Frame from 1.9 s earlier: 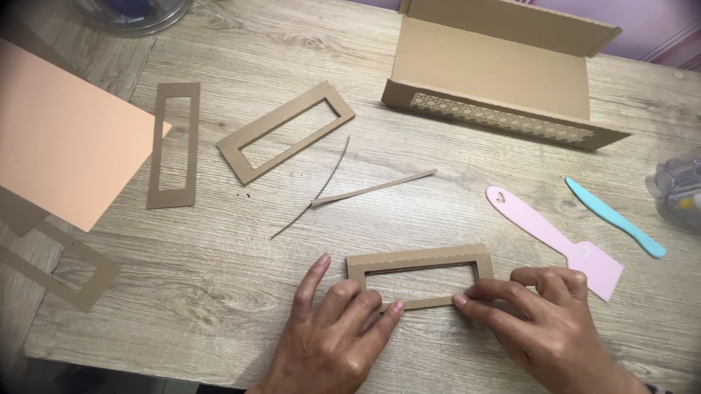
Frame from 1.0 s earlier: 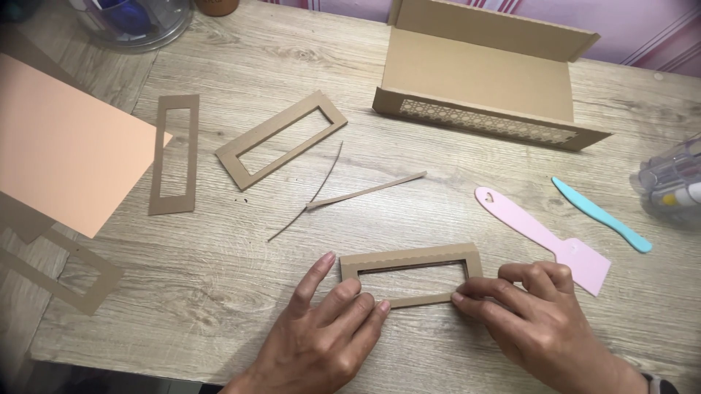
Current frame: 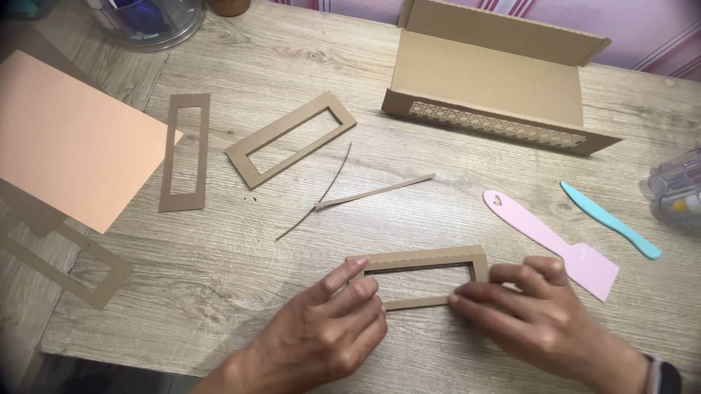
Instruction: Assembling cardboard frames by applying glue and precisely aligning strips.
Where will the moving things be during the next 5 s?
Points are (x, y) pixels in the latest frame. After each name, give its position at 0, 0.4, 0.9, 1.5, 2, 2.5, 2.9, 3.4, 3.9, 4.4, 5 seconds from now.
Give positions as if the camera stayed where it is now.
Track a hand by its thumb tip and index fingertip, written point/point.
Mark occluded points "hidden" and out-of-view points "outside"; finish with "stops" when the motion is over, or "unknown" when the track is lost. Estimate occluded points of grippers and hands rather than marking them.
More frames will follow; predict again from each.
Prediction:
left hand: (380, 308)/(373, 320) (377, 298)/(364, 319) (369, 297)/(357, 318) (368, 298)/(359, 319) (367, 298)/(352, 321) (385, 297)/(388, 310) (387, 307)/(394, 306) (369, 277)/(394, 264) (386, 260)/(394, 265) (386, 265)/(393, 266) (363, 270)/(383, 267)
right hand: (474, 316)/(453, 298) (475, 313)/(476, 303) (415, 319)/(414, 310) (464, 315)/(459, 305) (454, 317)/(451, 304) (418, 309)/(415, 299) (456, 305)/(461, 291) (475, 307)/(449, 295) (459, 299)/(449, 276) (446, 276)/(434, 262) (446, 271)/(428, 263)

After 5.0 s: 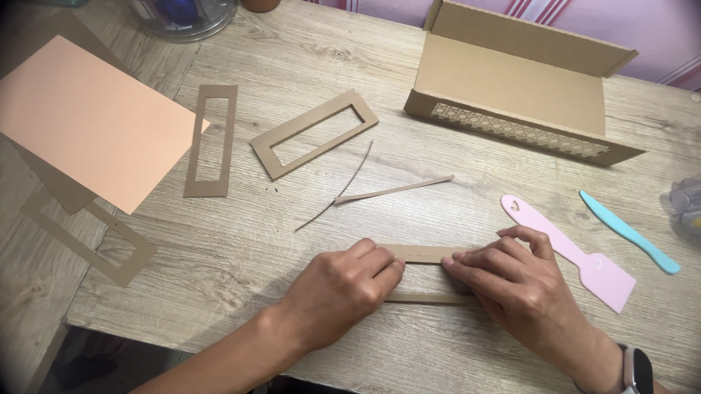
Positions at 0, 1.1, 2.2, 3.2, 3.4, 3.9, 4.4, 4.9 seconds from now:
brown cardboard window frame with folded flap: (423, 255) (427, 256) (432, 256) (424, 250) (427, 254) (425, 257) (455, 256) (485, 226)
left hand: (380, 266)/(400, 264) (402, 263)/(403, 269) (405, 260)/(403, 275) (402, 261)/(404, 272) (387, 259)/(390, 275) (372, 258)/(400, 255) (417, 298)/(407, 284) (452, 288)/(450, 277)
right hand: (464, 272)/(446, 263) (454, 274)/(439, 262) (462, 275)/(454, 264) (428, 269)/(427, 263) (454, 271)/(453, 268) (498, 291)/(497, 262) (505, 321)/(517, 231) (496, 319)/(483, 270)

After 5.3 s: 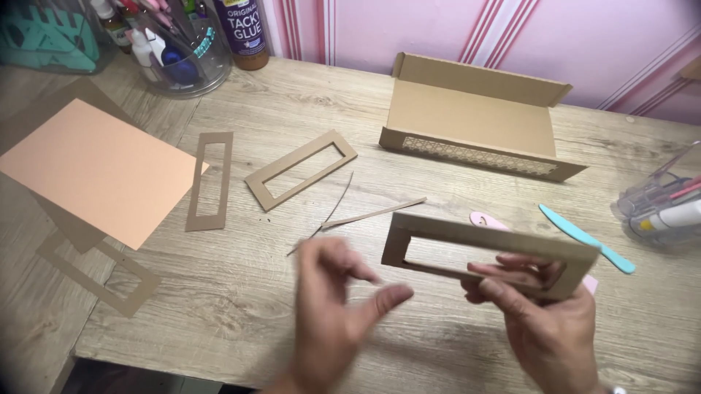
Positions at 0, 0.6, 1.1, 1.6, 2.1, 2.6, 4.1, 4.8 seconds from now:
brown cardboard window frame with folded flap: (493, 238) (475, 207) (470, 219) (462, 221) (475, 215) (462, 204) (452, 216) (475, 222)
left hand: (414, 301)/(361, 268) (436, 259)/(432, 241) (431, 262)/(431, 248) (424, 262)/(416, 249) (418, 259)/(410, 244) (416, 248)/(399, 182) (420, 250)/(382, 191) (435, 263)/(409, 212)
right hand: (487, 286)/(495, 260) (479, 265)/(481, 253) (473, 271)/(477, 257) (487, 270)/(489, 254) (496, 265)/(502, 251) (487, 260)/(506, 233) (486, 254)/(531, 215) (455, 258)/(473, 242)

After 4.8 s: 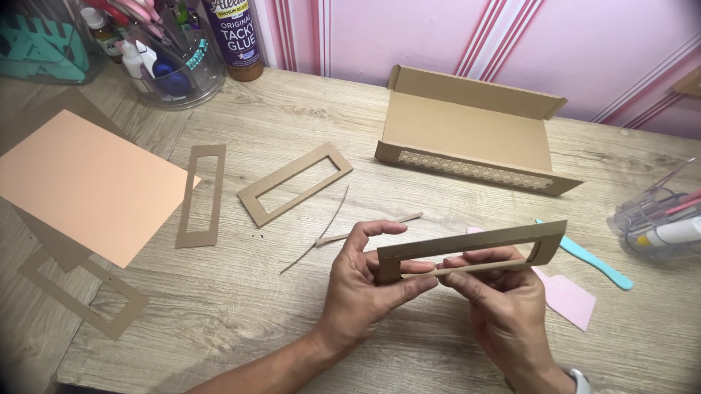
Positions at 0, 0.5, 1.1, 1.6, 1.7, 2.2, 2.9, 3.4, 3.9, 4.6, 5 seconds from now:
brown cardboard window frame with folded flap: (473, 242) (479, 216) (467, 231) (459, 235) (459, 235) (468, 233) (433, 223) (357, 172) (350, 184) (362, 220) (361, 221)
pink plastic spatula: (549, 285) (549, 285) (549, 285) (549, 285) (549, 285) (549, 285) (525, 274) (515, 270) (476, 268) (483, 261) (483, 267)
left hand: (433, 286)/(406, 232) (433, 289)/(412, 236) (426, 305)/(421, 287) (425, 310)/(419, 297) (427, 309)/(419, 297) (429, 300)/(422, 285) (427, 289)/(422, 268) (424, 227)/(418, 205) (422, 236)/(413, 218) (447, 272)/(447, 244) (448, 273)/(451, 250)
right hand: (453, 278)/(471, 260) (450, 276)/(462, 259) (455, 296)/(463, 273) (453, 301)/(461, 276) (454, 302)/(462, 276) (453, 295)/(463, 278) (467, 285)/(467, 228) (491, 270)/(501, 255) (451, 274)/(446, 256) (467, 252)/(466, 279) (458, 258)/(473, 287)

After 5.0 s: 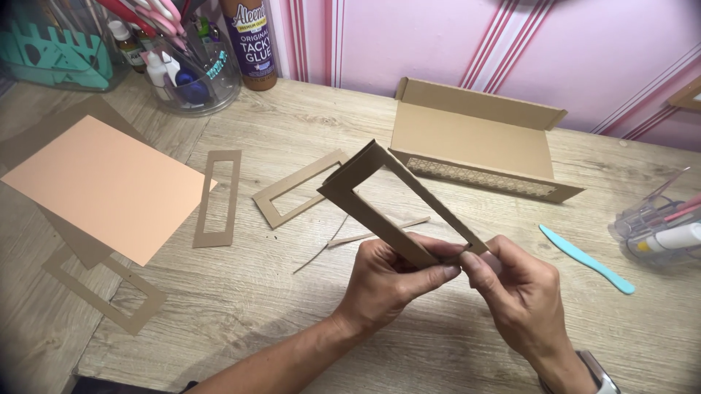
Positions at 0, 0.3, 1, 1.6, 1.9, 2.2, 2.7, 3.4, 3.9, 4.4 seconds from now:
brown cardboard window frame with folded flap: (375, 224) (377, 225) (377, 228) (380, 227) (379, 224) (380, 227) (367, 230) (370, 234) (372, 241) (369, 247)
pink plastic spatula: (493, 264) (497, 266) hidden hidden hidden hidden (499, 273) stops
left hand: (458, 273)/(460, 251) (457, 275)/(461, 251) (456, 275)/(462, 250) (455, 273)/(455, 257) (456, 272)/(452, 257) (451, 275)/(457, 260) (443, 253)/(429, 232) (446, 258)/(439, 241) (449, 261)/(453, 252) (449, 260)/(451, 251)
right hand: (466, 260)/(481, 288) (468, 260)/(494, 291) (467, 263)/(499, 292) (462, 266)/(495, 291) (462, 266)/(463, 274) (462, 268)/(470, 275) (450, 269)/(481, 286) (452, 269)/(493, 292) (463, 263)/(495, 288) (462, 264)/(489, 289)

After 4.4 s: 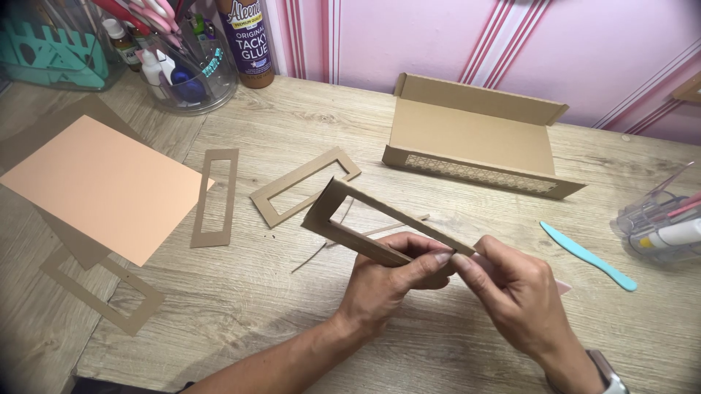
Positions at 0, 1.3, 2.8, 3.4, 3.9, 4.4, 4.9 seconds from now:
brown cardboard window frame with folded flap: (366, 246) (386, 271) (403, 258) (405, 264) (408, 264) (412, 276) (413, 273)
pink plastic spatula: (498, 270) (515, 315) (487, 322) (487, 318) (562, 275) (552, 272) (552, 272)
left hand: (447, 259)/(448, 250) (456, 279)/(457, 237) (434, 244)/(436, 204) (439, 249)/(443, 229) (441, 251)/(447, 229) (442, 260)/(449, 248) (437, 258)/(445, 245)
right hand: (460, 263)/(488, 288) (460, 274)/(459, 287) (453, 272)/(446, 288) (454, 263)/(442, 273) (490, 240)/(488, 209) (456, 289)/(446, 295) (444, 299)/(436, 308)

